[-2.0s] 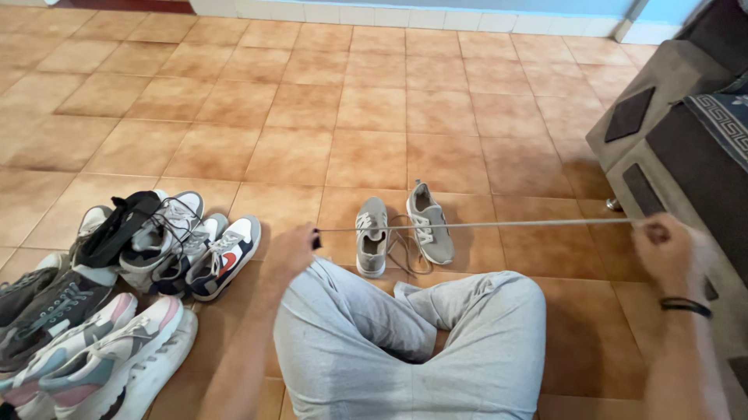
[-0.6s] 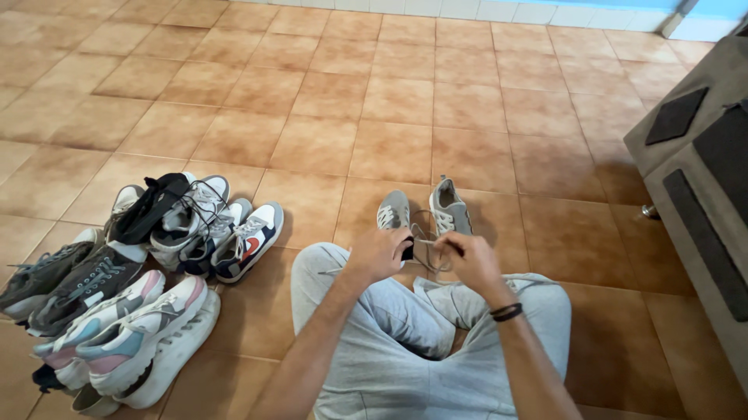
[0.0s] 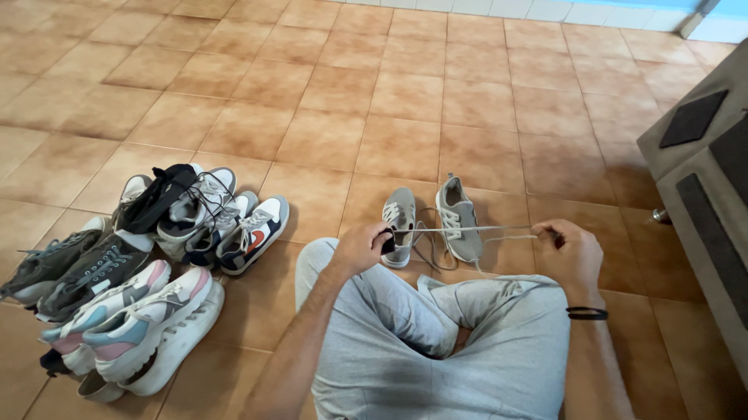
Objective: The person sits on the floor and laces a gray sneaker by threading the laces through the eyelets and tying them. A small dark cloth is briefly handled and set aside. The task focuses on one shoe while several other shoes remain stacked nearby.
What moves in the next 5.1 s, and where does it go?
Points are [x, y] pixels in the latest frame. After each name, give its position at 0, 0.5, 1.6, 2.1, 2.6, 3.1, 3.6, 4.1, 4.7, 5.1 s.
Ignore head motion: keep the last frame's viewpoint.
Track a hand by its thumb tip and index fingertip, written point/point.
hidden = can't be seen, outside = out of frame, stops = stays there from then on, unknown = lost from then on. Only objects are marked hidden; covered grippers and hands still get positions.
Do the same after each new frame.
dark navy and red cloth: [387, 243] [408, 255] [344, 202] [347, 204] [415, 245] [456, 260] [455, 261] [461, 266] [411, 255] [334, 224]
gray shoelace: [467, 230] [508, 269] [432, 221] [431, 229] stops
gray shoelace: [429, 250] [429, 250] [429, 250] [355, 184] [408, 238] [466, 267] [466, 276] [466, 253] [523, 233] [527, 240]
left hand: [388, 236]/[386, 235] [396, 241]/[416, 231] [328, 192]/[335, 187] [331, 199]/[341, 193] [403, 222]/[431, 222] [433, 230]/[465, 239] [437, 242]/[462, 240] [466, 255]/[472, 255] [420, 253]/[419, 253] [339, 220]/[339, 218]
right hand: [537, 230]/[539, 228] [431, 256]/[431, 252] [371, 197]/[374, 191] [379, 209]/[374, 201] [425, 242]/[421, 232] [472, 244]/[468, 237] [475, 247]/[476, 245] [477, 249]/[475, 244] [635, 227]/[635, 227] [665, 234]/[670, 226]

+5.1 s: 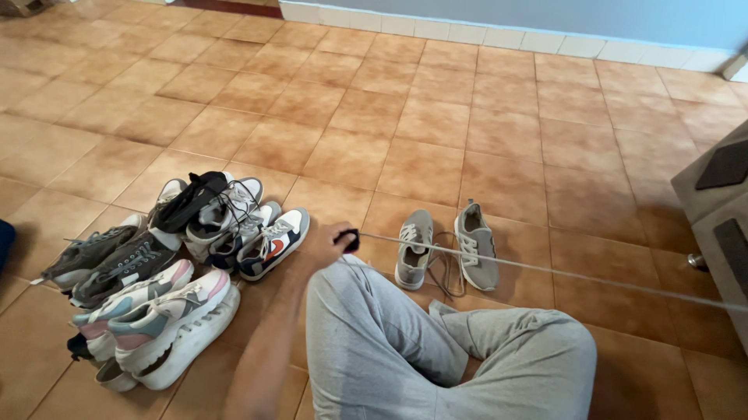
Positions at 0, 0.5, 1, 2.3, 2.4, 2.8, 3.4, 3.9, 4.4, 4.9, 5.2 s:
dark navy and red cloth: [348, 240] [299, 216] [438, 269] [370, 238] [365, 228] [351, 218] [350, 235] stops
gray sneaker with white stripes: [414, 247] [414, 247] [414, 247] [414, 247] [414, 247] [414, 247] [409, 240] [420, 264] [417, 241] [410, 239] [409, 240]
gray sneaker with white stripes: [476, 246] [476, 246] [476, 246] [476, 246] [476, 246] [476, 246] [476, 246] [482, 229] stops
gray shoelace: [445, 268] [445, 268] [445, 268] [434, 262] [436, 259] [433, 253] [452, 261] [467, 267] [441, 284] [477, 268] [606, 287]
gray shoelace: [543, 271] [504, 280] [546, 287] stops
left hand: [353, 237]/[353, 236] [302, 211]/[300, 209] [430, 265]/[430, 259] [365, 217]/[369, 217] [362, 212]/[361, 210] [348, 212]/[334, 201] [404, 258]/[396, 241] [395, 247]/[404, 241] [402, 227]/[408, 219] [403, 240]/[401, 229] [405, 242]/[399, 229]
right hand: [692, 276]/[697, 267] [656, 277]/[667, 261] [487, 270]/[480, 258] [453, 270]/[454, 274] [453, 268]/[455, 273] [435, 289]/[438, 270] [468, 273]/[468, 267] [483, 263]/[482, 253] [457, 291]/[460, 283] [523, 267]/[524, 261] [642, 280]/[641, 279]

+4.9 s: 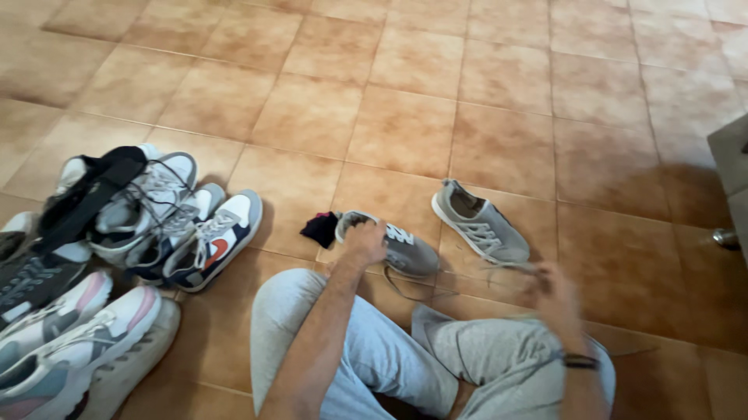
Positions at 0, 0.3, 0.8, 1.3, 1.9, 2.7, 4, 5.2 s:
gray sneaker with white stripes: [393, 246] [391, 248] [391, 247] [387, 255] [387, 255] [387, 255] [401, 262] [400, 265]
gray shoelace: [473, 278] [630, 315] [561, 297] [567, 312] stops
gray shoelace: [608, 354] [608, 354] [533, 341] [459, 329] [441, 335] [458, 324] [435, 287] [425, 307]
left hand: [385, 243]/[382, 228] [386, 245]/[379, 227] [385, 241]/[386, 225] [444, 317]/[452, 314] [428, 301]/[428, 303] [394, 265]/[396, 258] [410, 247]/[402, 239] [393, 285]/[380, 277]
right hand: [530, 283]/[531, 275] [680, 315]/[680, 315] [594, 299]/[602, 297] [452, 328]/[450, 324] [445, 345]/[447, 332] [460, 303]/[460, 300] [430, 292]/[429, 286] [422, 303]/[423, 299]

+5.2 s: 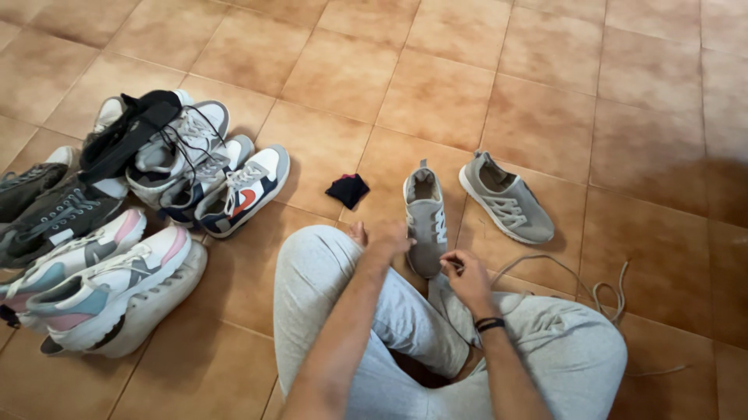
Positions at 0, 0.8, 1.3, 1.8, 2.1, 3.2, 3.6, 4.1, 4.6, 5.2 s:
gray sneaker with white stripes: [425, 223] [430, 219] [433, 206] [436, 210] stops
gray shoelace: [449, 262] [444, 266] [429, 240] [426, 237] [424, 236] [422, 238] [420, 237] [422, 235] [415, 237] [385, 233]
left hand: [414, 244]/[403, 235] [418, 244]/[412, 237] [414, 241]/[416, 234] [416, 240]/[415, 237] [414, 240]/[414, 236] [413, 244]/[414, 236] [408, 241]/[407, 234] [415, 240]/[415, 234] [401, 238]/[401, 234] [334, 212]/[336, 209]
right hand: [443, 262]/[445, 259] [439, 265]/[442, 260] [429, 244]/[431, 236] [427, 242]/[432, 238] [426, 239]/[430, 236] [423, 242]/[429, 233] [428, 242]/[428, 235] [422, 239]/[427, 234] stops

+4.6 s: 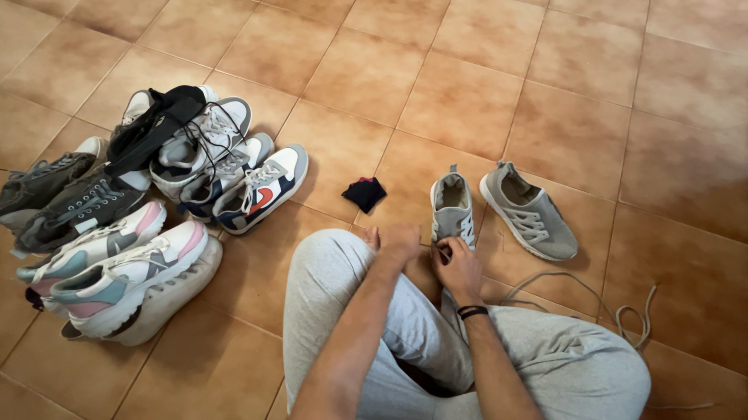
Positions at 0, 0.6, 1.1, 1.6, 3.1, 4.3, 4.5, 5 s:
gray sneaker with white stripes: [453, 219] [462, 223] [463, 218] [469, 219] [450, 233] stops
gray shoelace: [428, 245] [397, 239] [432, 244] [426, 245] [434, 233] [471, 248] [468, 258] [498, 276]
left hand: [413, 244]/[413, 240] [347, 215]/[349, 212] [427, 247]/[425, 238] [406, 240]/[407, 238] [387, 207]/[388, 215] [377, 190]/[379, 192] [372, 187]/[372, 186] [359, 177]/[359, 176]
right hand: [435, 249]/[441, 246] [434, 250]/[439, 248] [435, 249]/[442, 246] [437, 247]/[443, 247] [470, 258]/[469, 260] [594, 292]/[601, 294] [601, 294]/[606, 292] [741, 392]/outside

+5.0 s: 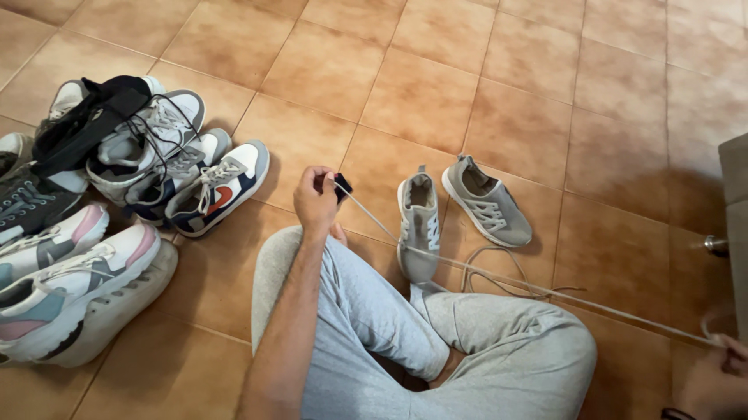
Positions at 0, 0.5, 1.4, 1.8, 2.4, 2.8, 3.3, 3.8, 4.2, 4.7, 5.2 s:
gray sneaker with white stripes: [420, 228] [420, 228] [425, 213] [424, 214] [424, 216] [425, 217] [423, 220] [431, 231] stops
gray shoelace: [467, 267] [423, 254] [408, 243] [405, 241] [406, 248] [404, 247] [403, 246] [410, 252] [421, 252] [424, 264] [429, 272]
left hand: [331, 174]/[331, 173] [384, 220]/[383, 215] [398, 247]/[399, 243] [398, 250]/[402, 243] [393, 251]/[398, 249] [387, 250]/[390, 247] [392, 243]/[389, 250] [390, 258]/[388, 263] [378, 268]/[375, 267] [368, 294]/[359, 291] [330, 299]/[327, 296]
right hand: [674, 357]/[686, 347] [470, 275]/[471, 260] [416, 250]/[417, 242] [418, 253]/[415, 244] [411, 250]/[414, 247] [409, 249]/[416, 249] [410, 249]/[416, 249] [430, 257]/[429, 254] [462, 272]/[458, 267] [485, 297]/[485, 287] [521, 324]/[528, 321]

